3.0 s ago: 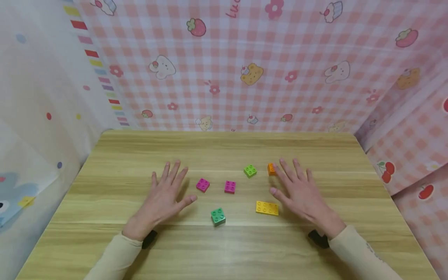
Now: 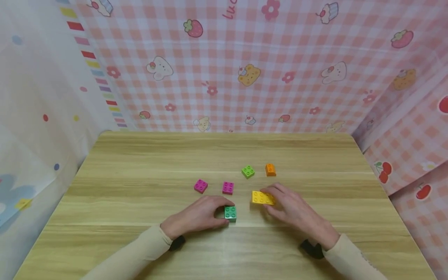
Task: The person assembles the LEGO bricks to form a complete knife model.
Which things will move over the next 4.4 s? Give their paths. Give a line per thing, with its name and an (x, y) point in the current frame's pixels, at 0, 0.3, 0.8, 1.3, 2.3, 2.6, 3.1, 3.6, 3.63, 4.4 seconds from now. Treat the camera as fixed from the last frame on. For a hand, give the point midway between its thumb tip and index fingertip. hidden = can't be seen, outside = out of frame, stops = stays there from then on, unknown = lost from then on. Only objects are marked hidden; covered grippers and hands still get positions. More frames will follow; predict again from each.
long yellow brick: (264, 198) (261, 199) (247, 204) (237, 209) (231, 211) stops
left hand: (231, 211) (231, 210) (223, 206) (218, 205) (222, 207) (226, 210) stops
right hand: (260, 197) (256, 197) (244, 203) (234, 207) (228, 210) (229, 210) (230, 211) (229, 209) (229, 209) (250, 182)

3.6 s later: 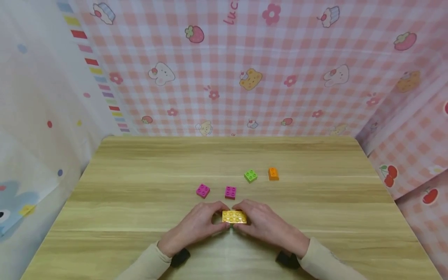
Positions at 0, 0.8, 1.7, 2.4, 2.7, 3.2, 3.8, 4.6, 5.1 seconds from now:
lime green square brick: (251, 176) (251, 176) (250, 176) (251, 180) (251, 182) (251, 188) (246, 199) (238, 210) (236, 215)
right hand: (232, 213) (253, 186) (247, 175) (248, 177) (248, 181) (247, 187) (243, 198) (235, 209) (233, 212)

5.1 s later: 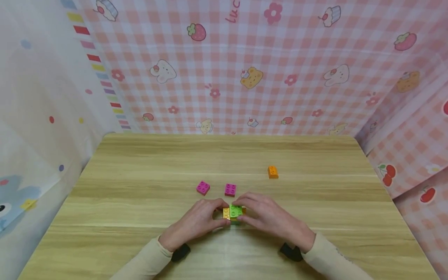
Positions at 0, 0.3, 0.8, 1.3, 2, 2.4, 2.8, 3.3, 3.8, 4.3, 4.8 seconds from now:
magenta square brick: (230, 190) (230, 190) (230, 190) (230, 190) (230, 190) (230, 190) (230, 190) (231, 190) (237, 185) (241, 187) (242, 192)
right hand: (233, 210) (233, 210) (233, 211) (233, 212) (236, 207) (234, 188) (225, 187) (226, 189) (234, 183) (238, 186) (239, 191)

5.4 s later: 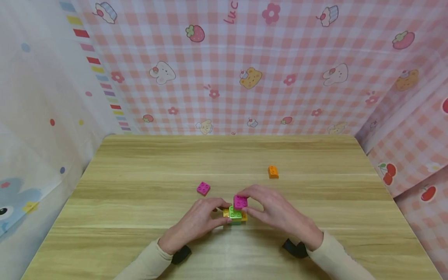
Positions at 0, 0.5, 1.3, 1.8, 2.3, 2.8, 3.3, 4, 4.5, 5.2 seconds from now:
magenta square brick: (240, 202) (238, 210) stops
left hand: (230, 210) (230, 211) (230, 211) (230, 211) (229, 211) (224, 206) (210, 187) (205, 188) (205, 189) (211, 190)
right hand: (237, 201) (235, 209) (233, 210) (233, 211) (233, 208) (237, 207) stops

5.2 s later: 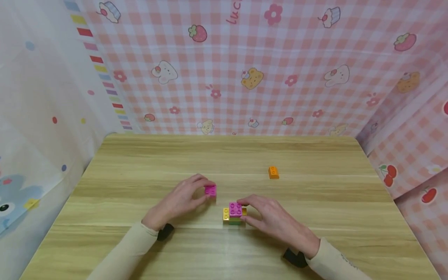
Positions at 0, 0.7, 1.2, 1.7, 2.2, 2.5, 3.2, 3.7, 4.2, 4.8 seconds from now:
magenta square brick: (210, 191) (220, 197) (226, 201) (233, 206) (234, 206) (234, 208) (233, 207) (234, 205) (238, 203) (239, 198)
left hand: (212, 189) (221, 196) (226, 201) (232, 206) (233, 206) (233, 207) (231, 207) (232, 206) (237, 201) (236, 196)
right hand: (237, 207) (236, 206) (236, 207) (236, 207) (237, 205) (235, 205) (235, 206) (236, 205) (257, 186) (270, 169)

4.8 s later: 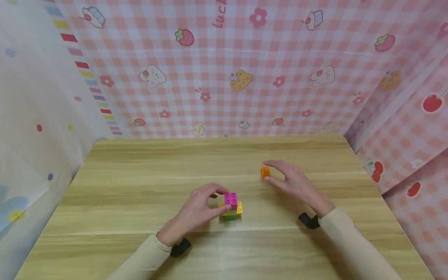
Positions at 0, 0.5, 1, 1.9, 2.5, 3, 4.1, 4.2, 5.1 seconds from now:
orange sloped brick: (265, 173) (265, 173) (265, 172) (259, 169) (251, 173) (240, 181) (230, 195) stops
right hand: (261, 170) (261, 170) (263, 170) (257, 167) (250, 172) (241, 181) (230, 193) stops

